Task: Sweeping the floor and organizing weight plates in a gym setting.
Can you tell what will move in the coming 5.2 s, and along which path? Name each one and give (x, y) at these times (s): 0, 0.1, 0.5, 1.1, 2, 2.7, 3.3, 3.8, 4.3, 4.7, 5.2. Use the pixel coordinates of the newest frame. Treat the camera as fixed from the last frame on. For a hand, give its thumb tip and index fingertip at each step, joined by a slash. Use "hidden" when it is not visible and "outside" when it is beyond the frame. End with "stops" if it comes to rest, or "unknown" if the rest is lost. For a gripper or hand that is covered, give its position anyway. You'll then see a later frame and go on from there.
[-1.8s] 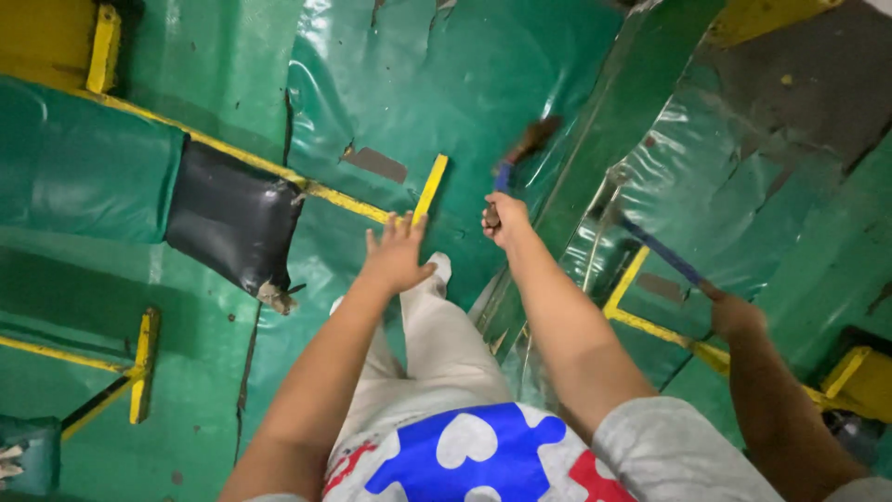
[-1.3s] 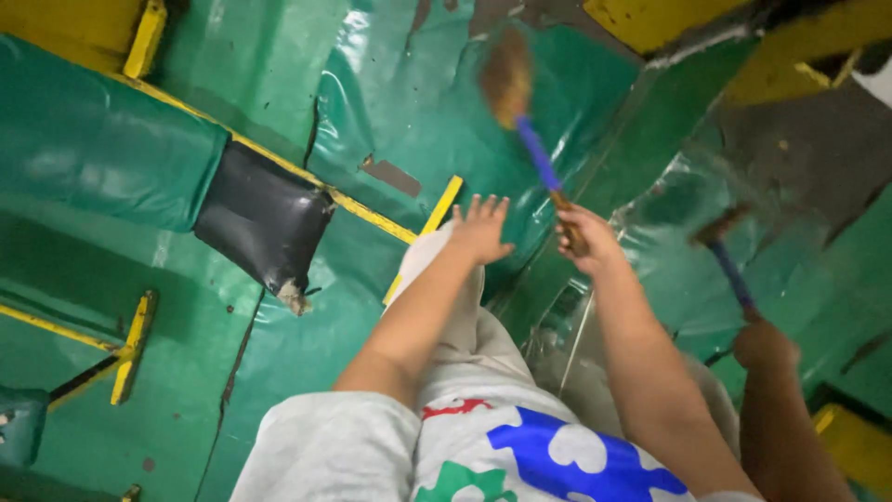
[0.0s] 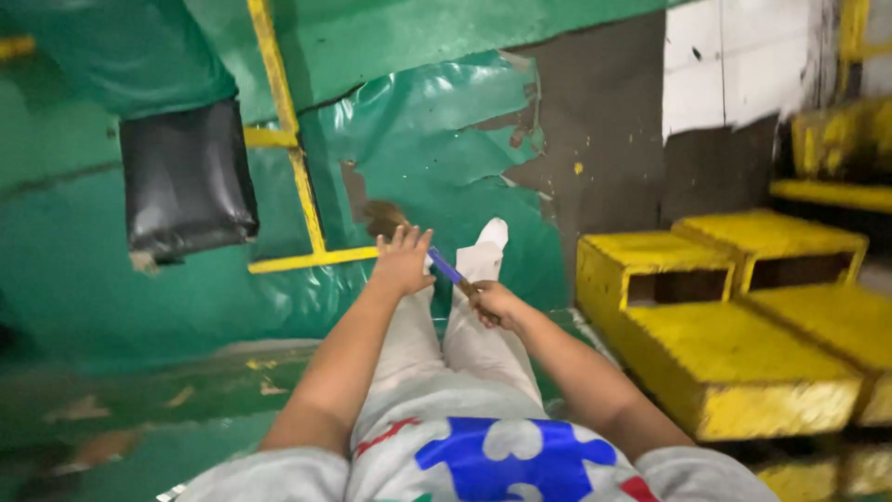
short broom with blue handle: (432, 255) (446, 229) (495, 77) (506, 136) outside outside outside outside outside outside outside
left hand: (431, 282)/(428, 229) (428, 284)/(418, 233) (450, 292)/(424, 248) (475, 254)/(449, 205) (419, 48)/outside outside outside outside outside outside outside
right hand: (474, 296)/(468, 285) (483, 264)/(482, 270) (525, 198)/(534, 159) (547, 197)/(541, 177) (469, 8)/(475, 3) outside outside outside outside outside outside

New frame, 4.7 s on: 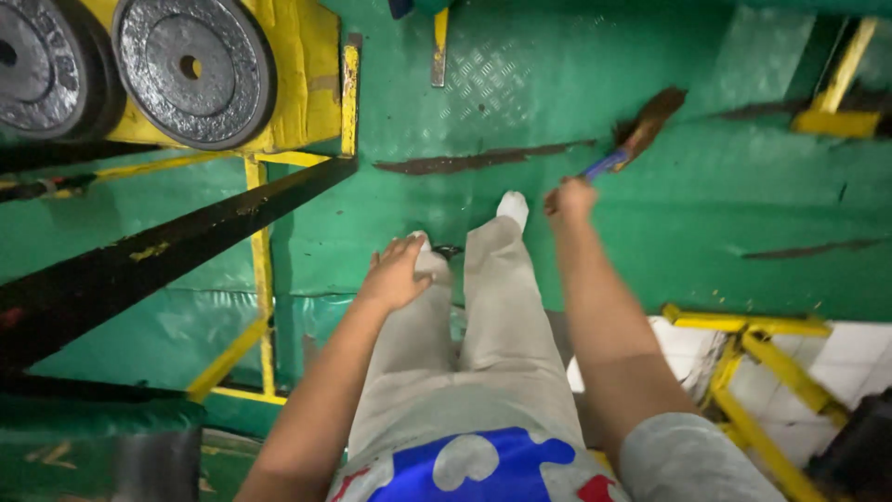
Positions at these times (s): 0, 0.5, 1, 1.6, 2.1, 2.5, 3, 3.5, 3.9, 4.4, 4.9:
short broom with blue handle: (617, 158) (570, 59) (520, 131) (461, 191) (418, 226) (439, 111) (401, 144) outside outside outside outside
left hand: (431, 280)/(421, 233) (440, 282)/(419, 243) (426, 287)/(411, 242) (405, 308)/(387, 267) (421, 292)/(398, 254) (426, 286)/(399, 252) (422, 207)/(389, 174) (359, 115)/(328, 76) (334, 82)/(304, 46) outside outside
right hand: (566, 180)/(565, 178) (539, 145)/(547, 121) (555, 236)/(555, 199) (475, 238)/(480, 242) (488, 282)/(477, 270) (479, 173)/(472, 161) (471, 186)/(459, 175) (419, 106)/(416, 70) outside outside outside

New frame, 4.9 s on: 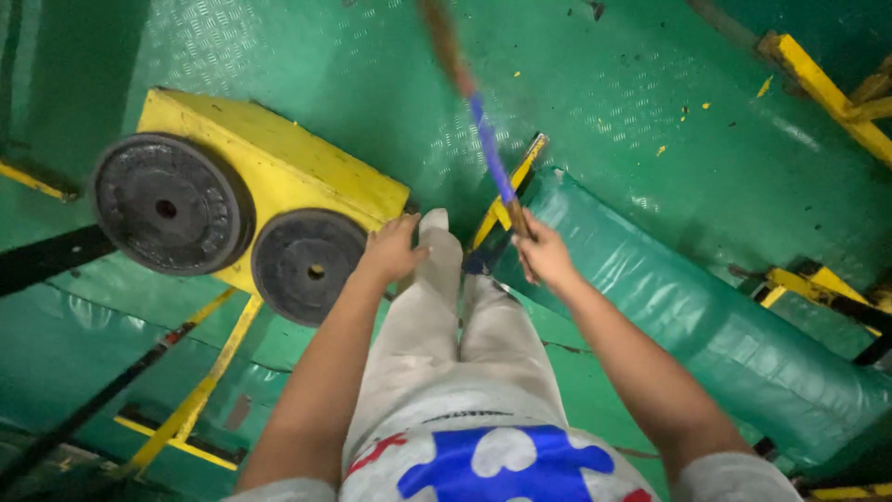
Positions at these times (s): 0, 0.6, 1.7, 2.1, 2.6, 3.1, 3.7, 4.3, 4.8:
short broom with blue handle: (478, 114) (521, 30) outside (397, 51) outside outside outside (566, 88) outside
left hand: (428, 251)/(415, 212) (383, 224)/(368, 187) (381, 95)/(358, 54) (368, 72)/(342, 34) (380, 11)/outside outside outside (477, 15)/outside outside
right hand: (515, 238)/(521, 205) (509, 177)/(525, 139) (433, 123)/(434, 92) (441, 96)/(448, 113) outside outside outside (520, 101)/(520, 102) outside

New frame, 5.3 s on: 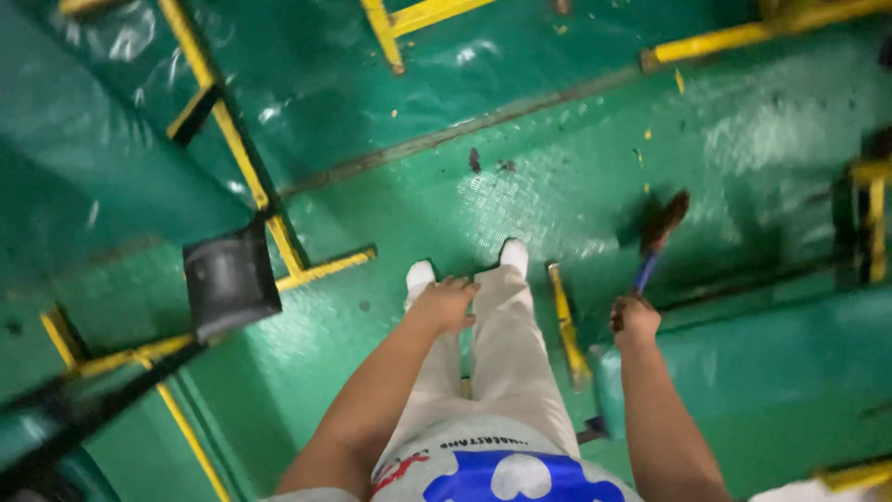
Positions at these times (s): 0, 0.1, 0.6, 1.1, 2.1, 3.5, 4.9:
short broom with blue handle: (649, 258) (630, 244) (423, 147) (392, 176) (276, 27) (328, 404) (22, 296)
left hand: (468, 321)/(473, 281) (480, 324)/(484, 284) (445, 307)/(431, 275) (348, 315)/(331, 293) (350, 243)/(329, 235) (328, 443)/(310, 442) (17, 457)/(8, 437)
right hand: (624, 293)/(620, 293) (618, 276)/(613, 281) (493, 209)/(486, 196) (409, 196)/(412, 196) (366, 80)/(355, 62) (334, 369)/(340, 364) (104, 328)/(99, 307)

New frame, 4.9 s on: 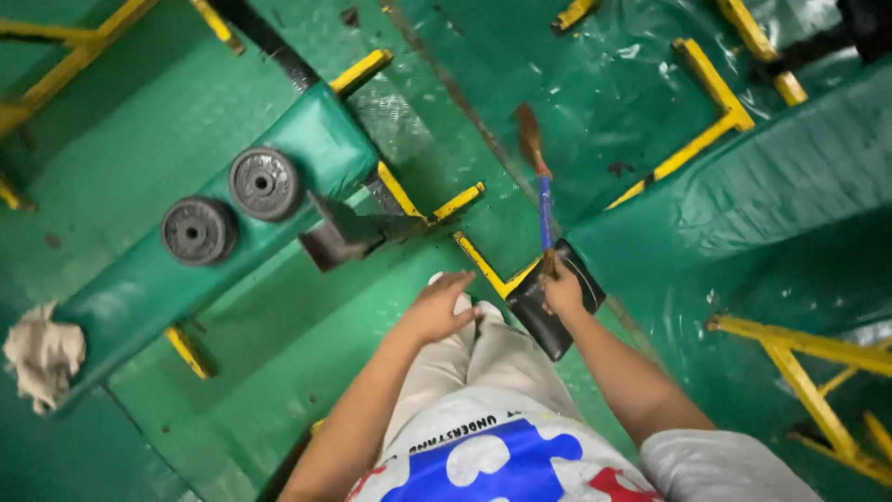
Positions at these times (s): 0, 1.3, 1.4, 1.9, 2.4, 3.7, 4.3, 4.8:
short broom with blue handle: (544, 188) (580, 58) (600, 25) (466, 101) outside outside outside outside
left hand: (478, 312)/(470, 274) (506, 149)/(481, 132) (508, 141)/(483, 127) (498, 117)/(470, 108) (496, 72)/(472, 68) outside outside outside
right hand: (543, 276)/(548, 253) (594, 116)/(591, 106) (596, 106)/(598, 90) (535, 115)/(527, 114) (561, 41)/(553, 38) outside outside outside

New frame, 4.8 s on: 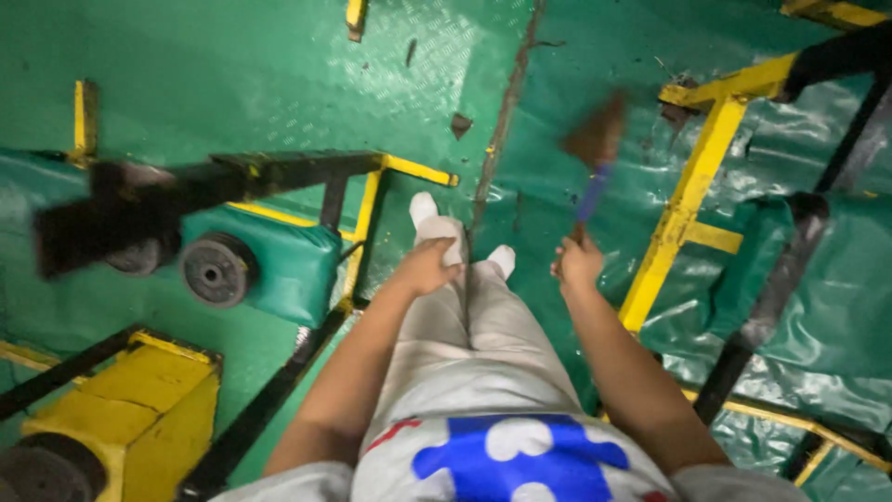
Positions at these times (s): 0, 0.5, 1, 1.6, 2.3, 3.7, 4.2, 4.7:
short broom with blue handle: (599, 174) (363, 111) (582, 43) (407, 3) (603, 13) outside outside outside
left hand: (460, 269)/(451, 237) (402, 194)/(403, 158) (409, 157)/(403, 130) (435, 88)/(417, 59) (444, 21)/(422, 8) outside outside (114, 114)/(119, 129)
right hand: (563, 242)/(568, 230) (419, 184)/(422, 174) (525, 120)/(527, 114) (459, 44)/(458, 48) (595, 16)/(591, 17) outside outside outside

